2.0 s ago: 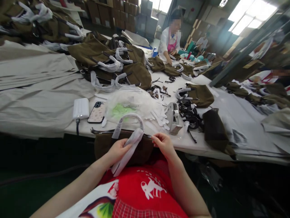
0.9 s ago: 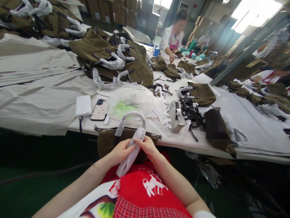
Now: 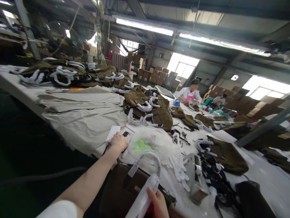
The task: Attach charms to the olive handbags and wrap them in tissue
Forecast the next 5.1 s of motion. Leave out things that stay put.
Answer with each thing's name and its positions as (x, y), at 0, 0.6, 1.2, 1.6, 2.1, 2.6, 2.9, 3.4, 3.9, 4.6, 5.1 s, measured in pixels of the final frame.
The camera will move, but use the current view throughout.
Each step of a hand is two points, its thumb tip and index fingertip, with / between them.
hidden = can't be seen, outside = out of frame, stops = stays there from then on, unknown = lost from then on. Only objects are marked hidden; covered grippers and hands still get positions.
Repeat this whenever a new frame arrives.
olive handbag with white-wrapped handles: (129, 194) (134, 189) (134, 190) (134, 191) (134, 190) (133, 191) (132, 191) (133, 197) (138, 193) stops
left hand: (127, 143)/(122, 138) (129, 142)/(123, 136) (133, 142)/(126, 137) (133, 142)/(126, 137) (133, 135)/(127, 137) (119, 132)/(130, 134) (125, 131)/(130, 137) (134, 143)/(128, 138) (147, 194)/(146, 184) (131, 202)/(141, 189) (134, 196)/(141, 177)
right hand: (149, 187)/(146, 193) (150, 186)/(145, 191) (150, 187)/(145, 190) (150, 186)/(146, 191) (150, 187)/(145, 191) (150, 187)/(147, 193) (150, 187)/(146, 193) (150, 187)/(147, 191) (150, 186)/(149, 192) (138, 187)/(137, 195) (151, 179)/(149, 184)

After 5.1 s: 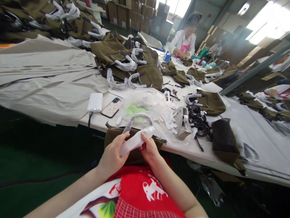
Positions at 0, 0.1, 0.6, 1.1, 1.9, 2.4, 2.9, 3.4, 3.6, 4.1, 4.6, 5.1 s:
olive handbag with white-wrapped handles: (131, 147) (133, 146) (131, 147) (122, 145) (125, 144) (126, 145) (126, 145) (129, 144) (128, 146) stops
left hand: (127, 149)/(132, 134) (127, 146)/(127, 130) (129, 149)/(134, 149) (138, 152)/(137, 150) (140, 153)/(142, 146) (141, 151)/(139, 149) (145, 152)/(142, 150) (151, 151)/(147, 148) (152, 152)/(149, 148) (148, 153)/(150, 148) (149, 152)/(150, 146) (146, 152)/(148, 151)
right hand: (141, 134)/(141, 137) (143, 132)/(142, 135) (140, 134)/(140, 138) (143, 135)/(140, 142) (166, 145)/(164, 149) (191, 129)/(189, 131) (191, 132)/(189, 134) (183, 141)/(181, 143) (165, 150)/(163, 153) (147, 149)/(149, 157) (148, 149)/(148, 157) (152, 149)/(150, 154)

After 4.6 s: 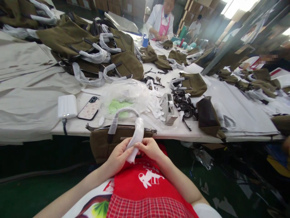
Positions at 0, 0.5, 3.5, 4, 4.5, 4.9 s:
olive handbag with white-wrapped handles: (120, 144) (121, 144) (212, 117) stops
olive handbag with white-wrapped handles: (126, 66) (126, 66) hidden (129, 66) (124, 100) (117, 146)

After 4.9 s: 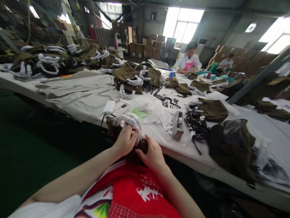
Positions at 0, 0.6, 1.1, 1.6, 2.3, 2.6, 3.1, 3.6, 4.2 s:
olive handbag with white-wrapped handles: (127, 139) (127, 139) (121, 143) (121, 141) (124, 146) (124, 147) (123, 145) (124, 145) (122, 144)
left hand: (138, 130)/(138, 130) (125, 125)/(127, 125) (124, 133)/(122, 137) unknown
right hand: (137, 151)/(144, 136) (150, 140)/(148, 138) (148, 138)/(145, 148) (107, 151)/(108, 158) (117, 146)/(114, 151) (117, 146)/(118, 149) (125, 141)/(126, 142) (121, 145)/(121, 144) (119, 147)/(119, 147)

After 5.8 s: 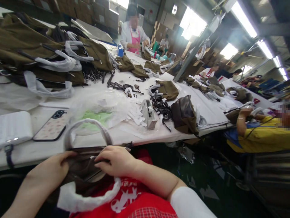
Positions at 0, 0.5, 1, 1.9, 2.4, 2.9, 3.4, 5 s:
olive handbag with white-wrapped handles: (88, 171) (101, 176) (98, 180) (90, 185) (91, 183) (100, 179) (91, 185) (85, 174)
left hand: (67, 162)/(76, 156) (78, 182)/(90, 167) (72, 191)/(85, 172) (60, 197)/(78, 174) (63, 190)/(83, 168) (69, 190)/(91, 166) (65, 190)/(87, 169) unknown
right hand: (94, 168)/(94, 163) (133, 149)/(132, 153) (101, 120)/(100, 121) (92, 114)/(91, 114) (84, 180)/(85, 181) (103, 167)/(101, 171) (98, 171)/(95, 170) (90, 169)/(88, 165)

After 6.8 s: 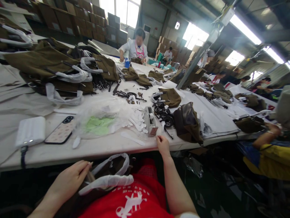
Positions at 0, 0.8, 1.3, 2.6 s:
olive handbag with white-wrapped handles: (97, 185) (107, 180) (83, 195) (79, 194)
left hand: (92, 166)/(92, 168) (92, 172)/(94, 174) (85, 172)/(87, 179) (77, 170)/(84, 176)
right hand: (157, 137)/(156, 138) (122, 149)/(124, 152) (94, 167)/(76, 164) (88, 180)/(93, 187)

